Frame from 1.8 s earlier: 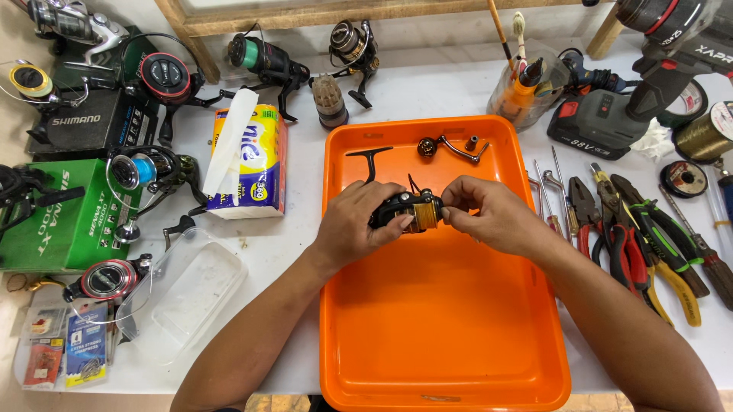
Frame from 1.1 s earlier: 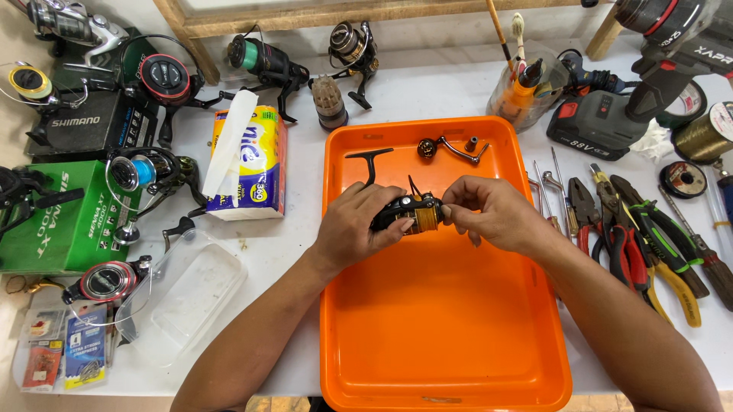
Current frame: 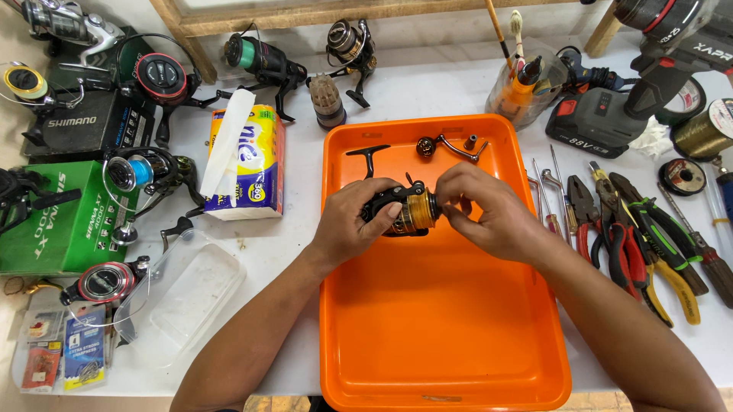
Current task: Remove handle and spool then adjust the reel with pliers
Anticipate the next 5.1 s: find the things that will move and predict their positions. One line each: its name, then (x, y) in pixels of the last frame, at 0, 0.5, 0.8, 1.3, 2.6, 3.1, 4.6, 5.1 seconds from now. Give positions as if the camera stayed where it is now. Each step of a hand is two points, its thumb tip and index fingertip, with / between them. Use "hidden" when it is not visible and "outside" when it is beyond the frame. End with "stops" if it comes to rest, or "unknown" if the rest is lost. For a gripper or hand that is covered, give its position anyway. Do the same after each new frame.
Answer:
round black drag knob: (436, 206) (434, 205) (433, 201) (428, 201) (435, 212) (475, 204) (445, 272) (450, 252)
left hand: (403, 203)/(401, 185) (402, 201)/(400, 185) (397, 196)/(396, 181) (392, 194)/(392, 183) (401, 203)/(401, 190) (393, 196)/(396, 186) (390, 193)/(394, 183) (382, 188)/(392, 183)
right hand: (450, 208)/(441, 206) (447, 205)/(439, 204) (448, 197)/(440, 195) (442, 198)/(435, 190) (445, 224)/(438, 205) (489, 213)/(459, 187) (468, 268)/(429, 269) (470, 257)/(436, 243)

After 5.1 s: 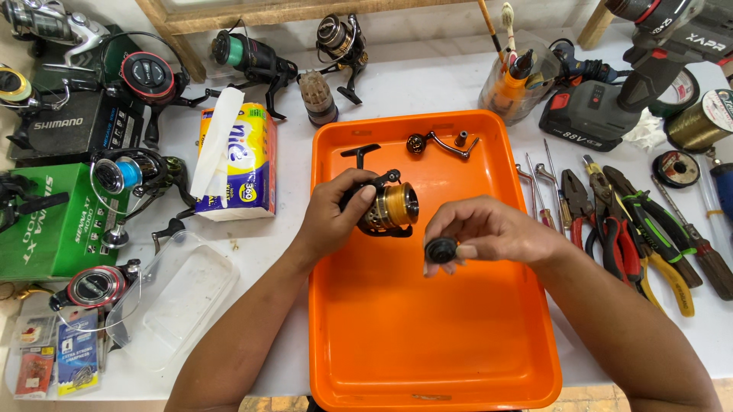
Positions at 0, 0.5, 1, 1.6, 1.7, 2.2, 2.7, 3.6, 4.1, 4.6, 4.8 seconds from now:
black spinning reel body: (366, 203) (353, 204) (364, 194) (374, 206) (374, 207) (372, 208) (372, 209) (322, 164) (315, 161) (305, 162) (310, 166)
gold reel spool: (400, 205) (371, 224) (383, 214) (394, 223) (394, 225) (393, 228) (392, 229) (341, 168) (339, 161) (331, 161) (335, 165)
round black drag knob: (441, 250) (438, 199) (440, 207) (445, 207) (445, 209) (442, 210) (440, 211) (456, 151) (423, 151) hidden hidden
left hand: (372, 186)/(383, 181) (337, 207)/(375, 187) (350, 206)/(386, 182) (397, 253)/(395, 198) (397, 253)/(395, 201) (396, 248)/(396, 201) (396, 248)/(398, 201) (363, 207)/(340, 156) (361, 196)/(335, 148) (356, 194)/(327, 144) (359, 197)/(333, 148)
right hand: (461, 255)/(427, 241) (460, 205)/(433, 192) (460, 214)/(433, 199) (467, 214)/(437, 199) (467, 216)/(437, 202) (464, 216)/(434, 201) (463, 217)/(432, 205) (466, 160)/(455, 146) (428, 159)/(419, 152) (372, 149)/(376, 155) (377, 144)/(381, 149)

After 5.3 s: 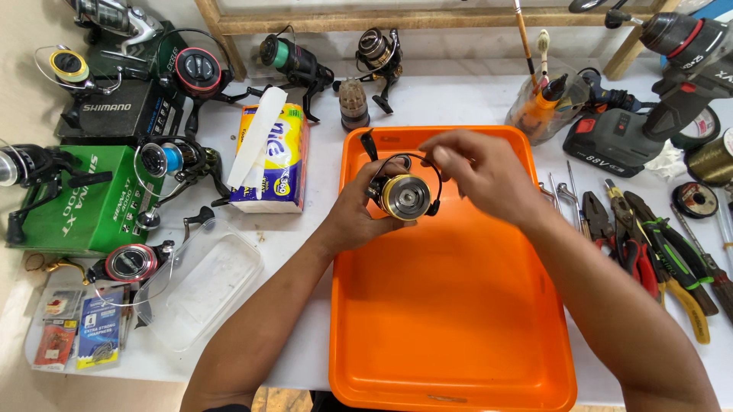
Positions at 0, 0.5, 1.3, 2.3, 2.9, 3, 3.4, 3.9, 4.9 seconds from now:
black spinning reel body: (381, 188) (395, 200) (399, 201) (408, 207) (427, 254) (428, 259) (429, 261) (429, 257) (425, 253)
gold reel spool: (405, 197) (420, 217) (428, 217) (489, 149) (490, 151) (486, 153) (481, 157) (468, 166) (433, 204)
left hand: (415, 224)/(403, 172) (419, 233)/(415, 185) (419, 230)/(419, 185) (423, 235)/(408, 180) (440, 287)/(448, 234) (440, 293)/(447, 243) (441, 297)/(446, 243) (444, 276)/(439, 226) (435, 218)/(427, 175)
right hand: (436, 153)/(425, 144) (415, 233)/(419, 186) (418, 235)/(426, 186) (522, 150)/(478, 150) (518, 152)/(475, 148) (515, 153)/(473, 149) (509, 157)/(468, 158) (482, 172)/(466, 147) (422, 216)/(436, 170)

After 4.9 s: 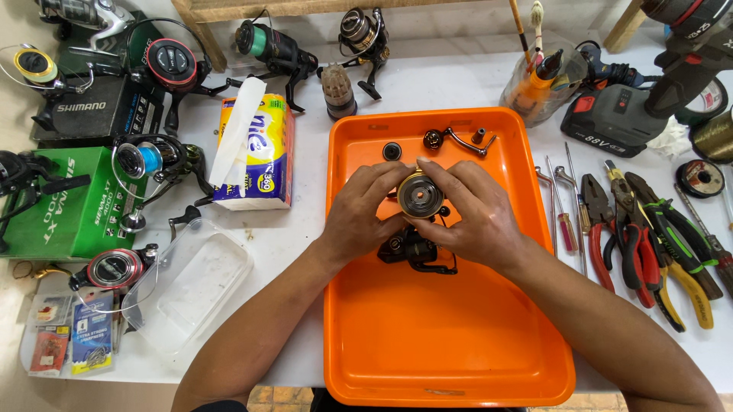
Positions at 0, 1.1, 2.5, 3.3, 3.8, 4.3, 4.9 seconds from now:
gold reel spool: (420, 196) (405, 179) (403, 195) (395, 185) (396, 189) (390, 193) (388, 194)
red and black needle-nose pliers: (636, 237) (636, 237) (630, 162) (469, 141) (462, 156) (463, 158) (461, 166)
left hand: (423, 210)/(413, 166) (419, 204)/(401, 162) (417, 217)/(401, 174) (415, 199)/(398, 153) (414, 204)/(394, 158) (415, 211)/(393, 166) (410, 219)/(391, 163)
right hand: (410, 209)/(421, 160) (538, 163)/(540, 132) (634, 161)/(637, 183) (470, 164)/(466, 154) (463, 171)/(457, 155) (467, 160)/(449, 164) (472, 154)/(447, 161)

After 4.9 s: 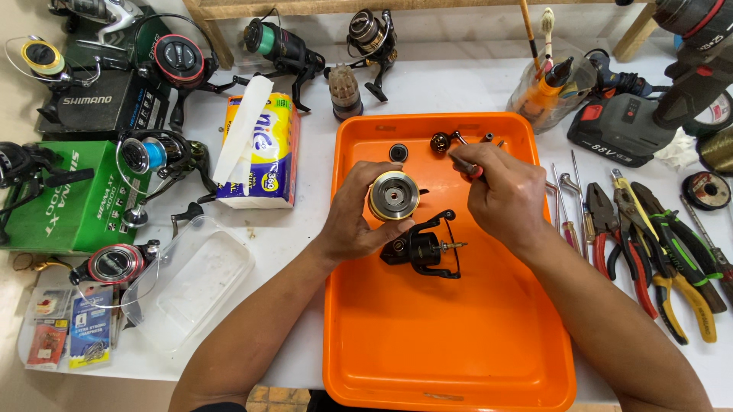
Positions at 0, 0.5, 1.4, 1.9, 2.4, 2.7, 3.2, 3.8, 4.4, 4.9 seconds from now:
red and black needle-nose pliers: (470, 169) (449, 181) (455, 181) (456, 184) (457, 187) (457, 189) (463, 186) (478, 169) (500, 154) (499, 154)
left hand: (415, 221)/(397, 164) (418, 225)/(400, 166) (422, 217)/(406, 165) (423, 218)/(407, 165) (424, 224)/(413, 170) (424, 231)/(416, 174) (422, 236)/(419, 177) (422, 219)/(414, 163) (421, 214)/(411, 163) (418, 212)/(407, 169)
right hand: (479, 157)/(453, 164) (498, 163)/(466, 163) (500, 175)/(474, 166) (496, 178)/(474, 171) (501, 178)/(483, 181) (500, 179)/(483, 185) (508, 174)/(488, 183) (522, 159)/(502, 165) (525, 164)/(508, 157) (517, 172)/(511, 165)

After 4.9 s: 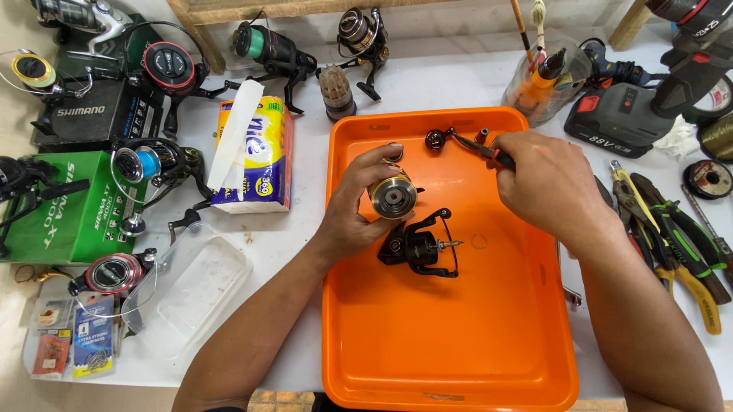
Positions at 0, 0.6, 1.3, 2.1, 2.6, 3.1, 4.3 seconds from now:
gold reel spool: (393, 197) (388, 188) (389, 187) (389, 187) (354, 154) (332, 142) (387, 179)
red and black needle-nose pliers: (489, 152) (473, 179) (467, 189) (461, 203) stops
left hand: (412, 212)/(398, 169) (412, 204)/(393, 159) (412, 204)/(391, 159) (412, 204)/(391, 159) (383, 176)/(348, 131) (365, 157)/(321, 118) (410, 196)/(389, 151)
right hand: (512, 168)/(506, 161) (476, 195)/(486, 178) (475, 200)/(491, 174) (489, 245)/(481, 236) (491, 217)/(487, 214) (371, 149)/(371, 144) (475, 191)/(473, 178)

